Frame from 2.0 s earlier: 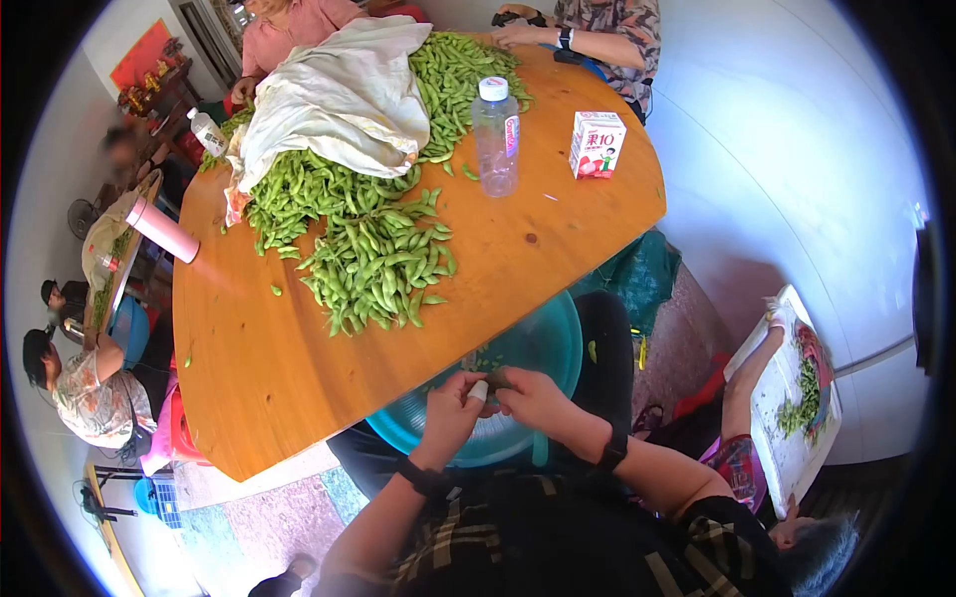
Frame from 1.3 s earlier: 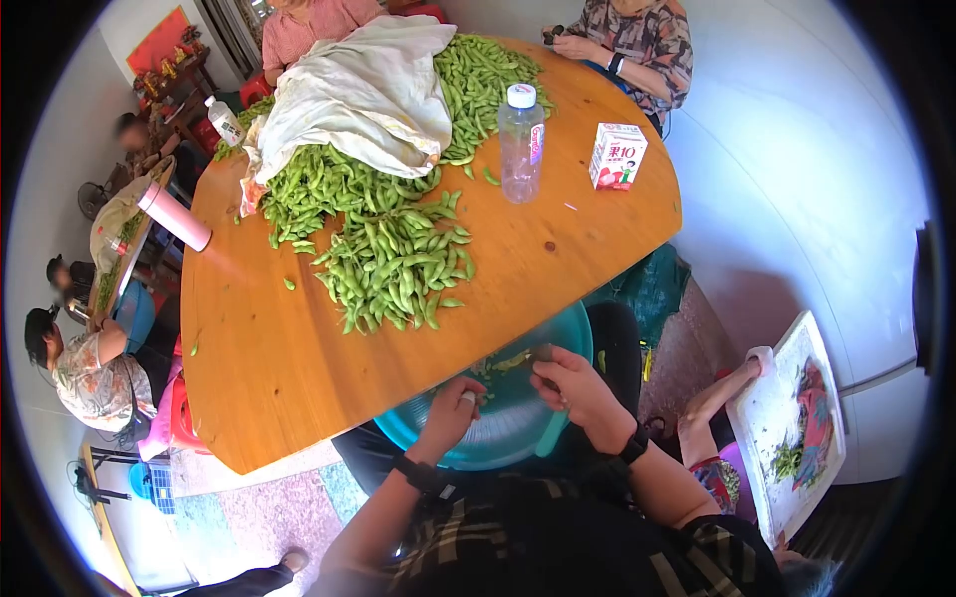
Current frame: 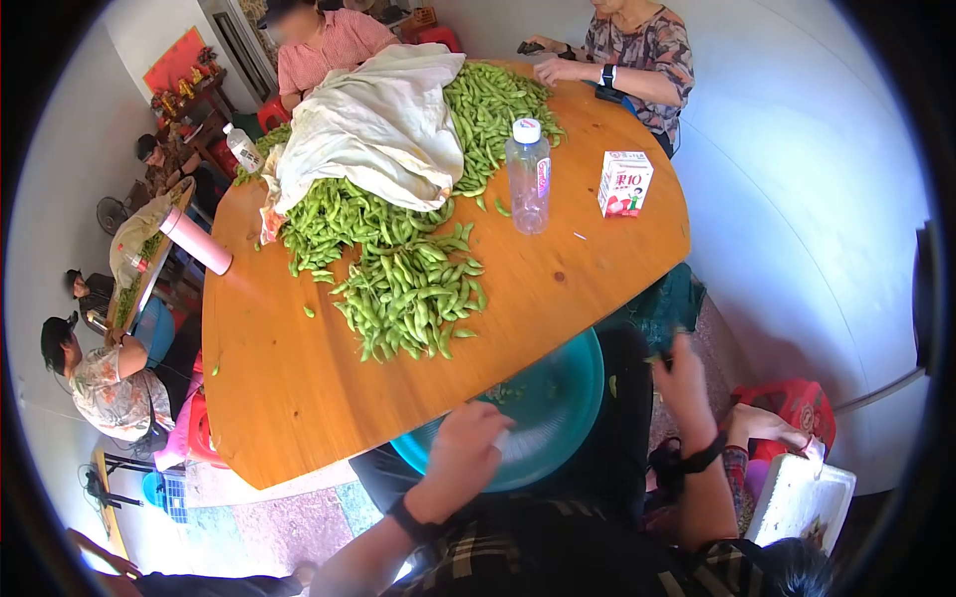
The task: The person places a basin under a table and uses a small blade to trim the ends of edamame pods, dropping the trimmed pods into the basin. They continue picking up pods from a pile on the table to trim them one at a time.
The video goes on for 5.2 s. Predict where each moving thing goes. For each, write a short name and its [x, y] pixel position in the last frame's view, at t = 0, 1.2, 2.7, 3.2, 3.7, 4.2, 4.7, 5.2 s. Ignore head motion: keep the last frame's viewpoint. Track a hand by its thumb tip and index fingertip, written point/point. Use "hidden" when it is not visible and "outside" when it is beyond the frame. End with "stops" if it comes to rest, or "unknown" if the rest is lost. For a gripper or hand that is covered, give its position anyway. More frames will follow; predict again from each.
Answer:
small metal blade: [666, 360] [522, 411] [509, 424] [518, 415] [523, 407] [536, 390] [527, 400] [531, 397]
left hand: [490, 432]/[505, 413] [503, 431]/[504, 401] [498, 438]/[495, 420] [499, 430]/[500, 418] [507, 419]/[506, 411] [488, 411]/[491, 406] [497, 414]/[505, 406] [510, 415]/[512, 412]
right hand: [657, 359]/[662, 340] [527, 433]/[515, 428] [513, 441]/[515, 438] [518, 431]/[513, 432] [524, 420]/[520, 420] [532, 403]/[526, 396] [518, 409]/[521, 407] [519, 405]/[518, 408]

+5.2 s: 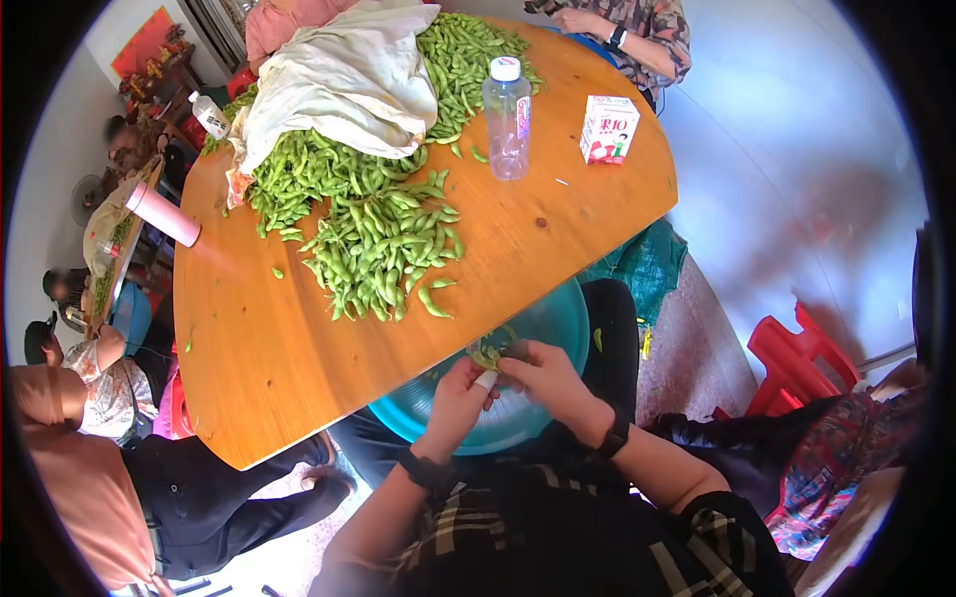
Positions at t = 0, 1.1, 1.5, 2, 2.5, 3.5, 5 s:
small metal blade: [515, 351] [522, 341] [508, 358] [508, 373] [612, 330] [505, 309] [495, 349]
green edamame pod: [485, 358] [494, 344] [492, 360] [500, 376] [591, 324] hidden hidden
green edamame pod: hidden hidden hidden hidden hidden [471, 304] [484, 349]
left hand: [494, 371]/[495, 368] [492, 354]/[498, 347] [488, 358]/[496, 361] [491, 381]/[501, 382] [468, 392]/[474, 389] [463, 309]/[470, 297] [471, 371]/[477, 340]
right hand: [502, 360]/[501, 364] [512, 358]/[514, 350] [509, 372]/[516, 362] [506, 388]/[515, 376] [605, 341]/[610, 334] [518, 335]/[509, 337] [500, 371]/[487, 356]

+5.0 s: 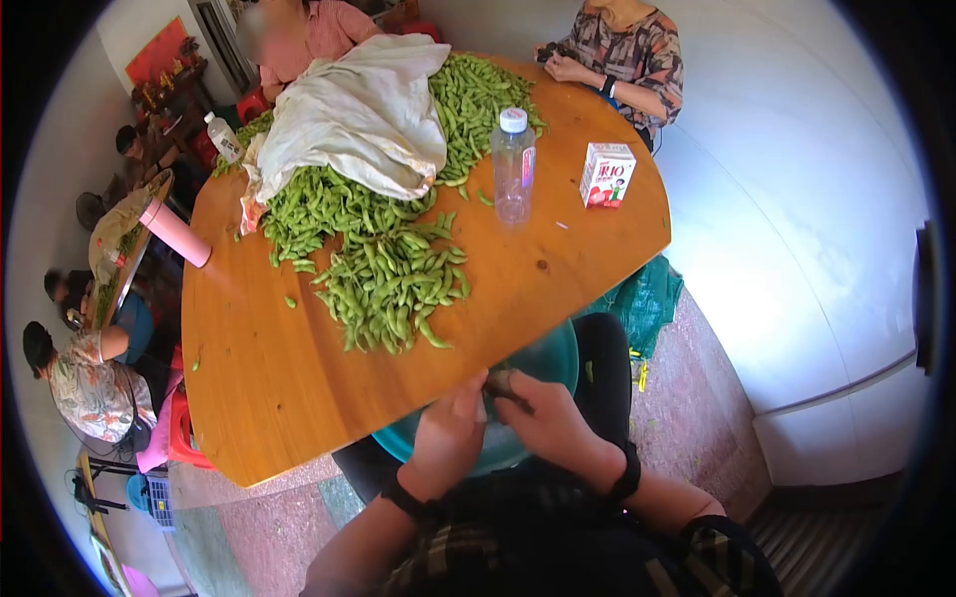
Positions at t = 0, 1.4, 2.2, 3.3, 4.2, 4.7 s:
small metal blade: [499, 382] [531, 357] [513, 391] [515, 404] [510, 396] [516, 393]
curved green edamame pod: [432, 334] [465, 359] [494, 391] [492, 407] [495, 398] [502, 399]
left hand: [476, 402]/[482, 374] [465, 373]/[467, 348] [492, 410]/[495, 373] [493, 414]/[500, 401] [492, 415]/[493, 378] [501, 412]/[501, 381]
right hand: [502, 402]/[491, 388] [537, 375]/[534, 378] [513, 414]/[517, 428] [518, 409]/[510, 413] [515, 416]/[508, 412] [516, 407]/[515, 409]

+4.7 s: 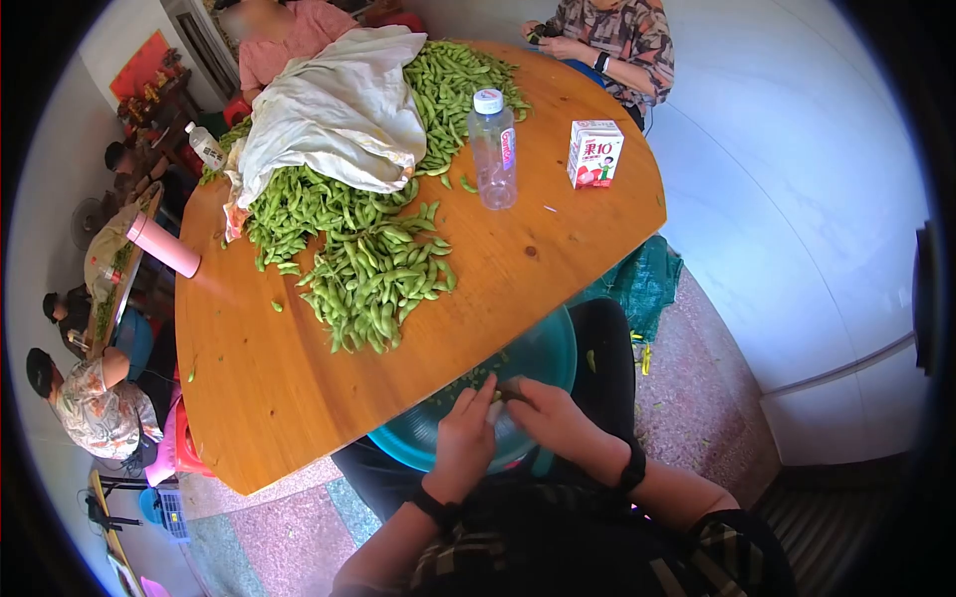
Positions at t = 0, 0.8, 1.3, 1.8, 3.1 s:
small metal blade: [508, 388] [495, 392] [496, 393] [509, 386] [656, 398]
left hand: [494, 408]/[492, 377] [487, 405]/[483, 374] [488, 404]/[488, 374] [483, 396]/[491, 382] [430, 456]/[424, 441]
right hand: [509, 403]/[509, 405] [498, 405]/[500, 418] [501, 407]/[502, 408] [507, 406]/[505, 412] [653, 405]/[655, 396]

